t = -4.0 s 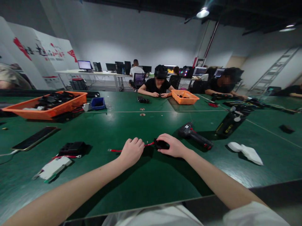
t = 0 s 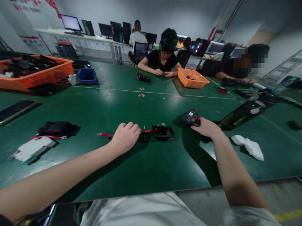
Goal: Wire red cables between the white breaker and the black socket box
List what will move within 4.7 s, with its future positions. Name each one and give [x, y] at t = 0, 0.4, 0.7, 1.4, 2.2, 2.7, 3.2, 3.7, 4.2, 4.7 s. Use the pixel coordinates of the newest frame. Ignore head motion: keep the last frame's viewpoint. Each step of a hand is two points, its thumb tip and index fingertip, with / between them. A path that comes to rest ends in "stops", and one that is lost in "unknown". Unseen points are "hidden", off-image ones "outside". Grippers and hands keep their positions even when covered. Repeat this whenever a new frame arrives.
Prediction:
black and red cordless drill: [195, 123] [196, 123] [197, 124] [202, 129] [199, 129] [197, 130] [196, 131] [199, 130] [197, 132] [219, 121]
right hand: [191, 127]/[197, 121] [189, 119]/[191, 122] unknown

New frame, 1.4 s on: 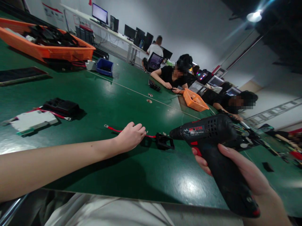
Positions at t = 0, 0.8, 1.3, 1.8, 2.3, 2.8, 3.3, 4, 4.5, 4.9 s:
black and red cordless drill: [216, 149] [214, 148] [214, 149] [214, 149] [213, 149] [216, 151] [226, 146] [191, 141] [195, 145] [195, 145]

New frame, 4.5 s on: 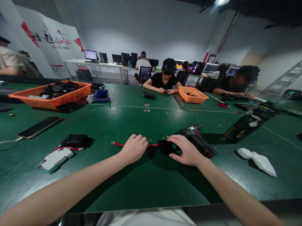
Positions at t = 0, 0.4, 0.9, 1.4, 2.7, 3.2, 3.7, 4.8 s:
left hand: [146, 145]/[145, 145] [148, 145]/[147, 145] [147, 146]/[148, 143] [148, 146]/[151, 142] [152, 165]/[143, 167] stops
right hand: [170, 153]/[167, 140] [169, 152]/[166, 140] [167, 153]/[165, 140] [171, 150]/[169, 145] [146, 186]/[158, 186] [146, 186]/[157, 186] [146, 186]/[158, 186] [149, 186]/[160, 184]

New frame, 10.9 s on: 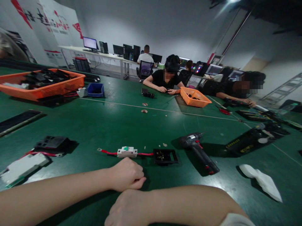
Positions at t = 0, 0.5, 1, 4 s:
black socket box with red cable: [166, 157] [166, 157] [166, 157] [114, 116]
white breaker with red cables: [127, 153] [127, 153] [127, 153] [95, 141]
left hand: [142, 179]/[135, 182] [142, 179]/[135, 182] [147, 178]/[142, 180] [109, 121]/[104, 122]

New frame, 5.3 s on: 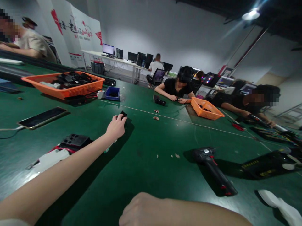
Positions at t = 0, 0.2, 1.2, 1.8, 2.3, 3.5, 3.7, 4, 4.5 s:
black socket box with red cable: [123, 117] [124, 116] [125, 115] [123, 120] [124, 124] [106, 127] stops
black socket box: [76, 141] [76, 141] [117, 133] [167, 158] [168, 157] [171, 155] stops
left hand: [122, 126]/[127, 117] [121, 125]/[128, 118] [125, 125]/[129, 118] [129, 125]/[127, 117] [132, 126]/[127, 122] [128, 125]/[125, 129] stops

